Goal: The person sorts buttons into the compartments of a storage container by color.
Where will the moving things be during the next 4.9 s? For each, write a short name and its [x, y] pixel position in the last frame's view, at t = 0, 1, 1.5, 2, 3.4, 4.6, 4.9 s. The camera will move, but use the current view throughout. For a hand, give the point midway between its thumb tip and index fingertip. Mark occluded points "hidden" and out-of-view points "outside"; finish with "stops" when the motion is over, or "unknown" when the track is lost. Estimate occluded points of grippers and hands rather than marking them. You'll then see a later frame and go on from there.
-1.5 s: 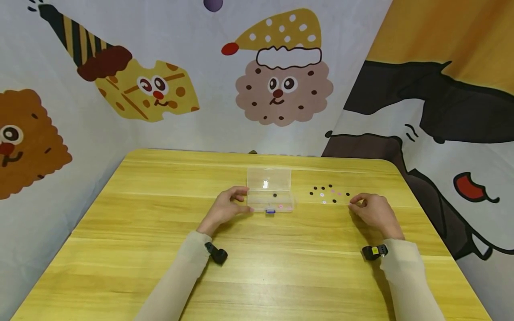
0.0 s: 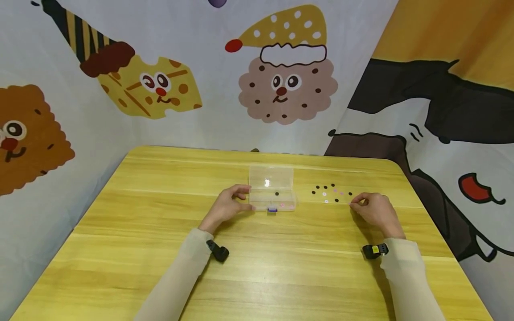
pink button: [351, 205] [349, 205] [346, 205] [340, 204] [321, 201] [299, 196] [293, 195]
right hand: [354, 206] [354, 206] [351, 206] [345, 205] [324, 201] [301, 197] [295, 196]

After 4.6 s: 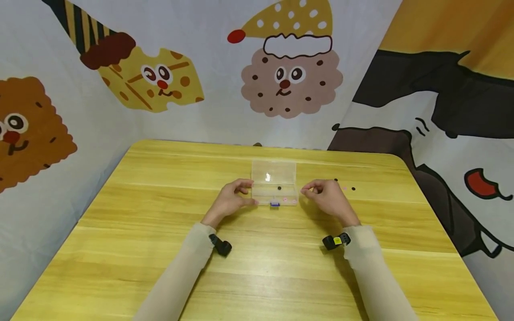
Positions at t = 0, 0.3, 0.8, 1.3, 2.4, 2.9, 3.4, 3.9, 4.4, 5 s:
pink button: [302, 191] [295, 189] [288, 187] [279, 189] [279, 198] stops
right hand: [304, 191] [298, 190] [289, 188] [281, 190] [286, 192] [300, 188] [314, 189] [329, 190] [340, 193] [348, 197]

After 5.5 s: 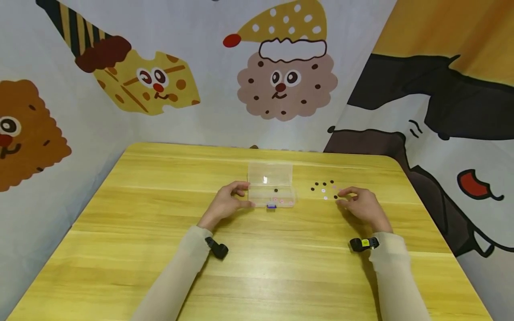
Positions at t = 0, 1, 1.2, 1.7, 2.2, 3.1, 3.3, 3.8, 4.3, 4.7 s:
black button: [336, 197] [334, 197] [334, 198] [331, 199] [331, 199] [322, 194] [320, 193] [308, 195] [296, 191] [289, 190]
right hand: [340, 199] [337, 199] [337, 199] [336, 200] [335, 200] [325, 195] [323, 194] [311, 196] [299, 192] [292, 192]

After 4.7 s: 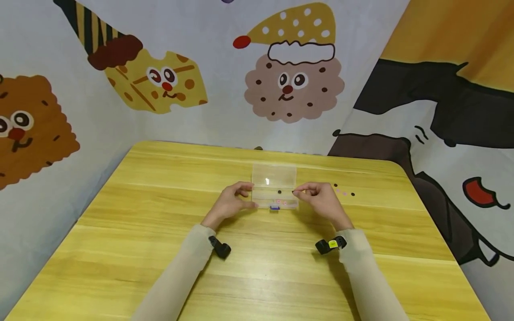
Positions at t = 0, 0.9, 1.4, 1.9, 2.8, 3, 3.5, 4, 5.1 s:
black button: [293, 192] [278, 186] [273, 184] [272, 192] stops
right hand: [296, 193] [280, 187] [275, 185] [271, 184] [291, 186] [295, 187] [310, 187] [322, 189] [343, 188]

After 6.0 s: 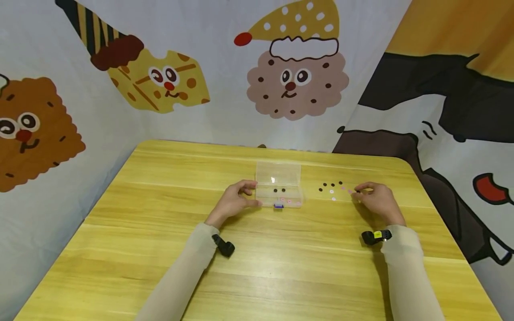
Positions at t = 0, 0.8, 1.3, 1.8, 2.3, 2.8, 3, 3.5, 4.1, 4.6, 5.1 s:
pink button: [350, 191] [349, 192] [349, 192] [348, 193] [346, 193] [342, 192] [339, 192] [333, 193] [329, 191] [318, 188] [307, 188]
right hand: [355, 192] [352, 193] [353, 194] [353, 194] [351, 193] [347, 191] [344, 191] [336, 194] [332, 190] [321, 188] [310, 189]

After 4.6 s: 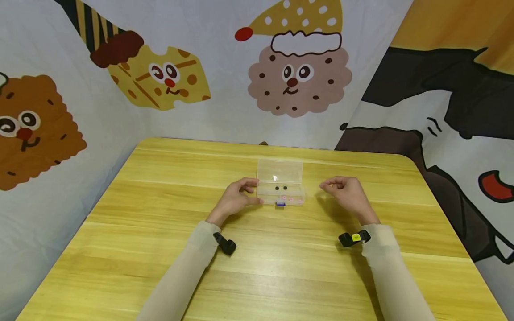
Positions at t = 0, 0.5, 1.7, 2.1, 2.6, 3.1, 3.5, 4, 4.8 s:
pink button: [320, 185] [309, 186] [286, 187] [283, 197] stops
right hand: [323, 186] [312, 186] [289, 189] [291, 188] [302, 185] [315, 183] [324, 183] [335, 182] [358, 186]

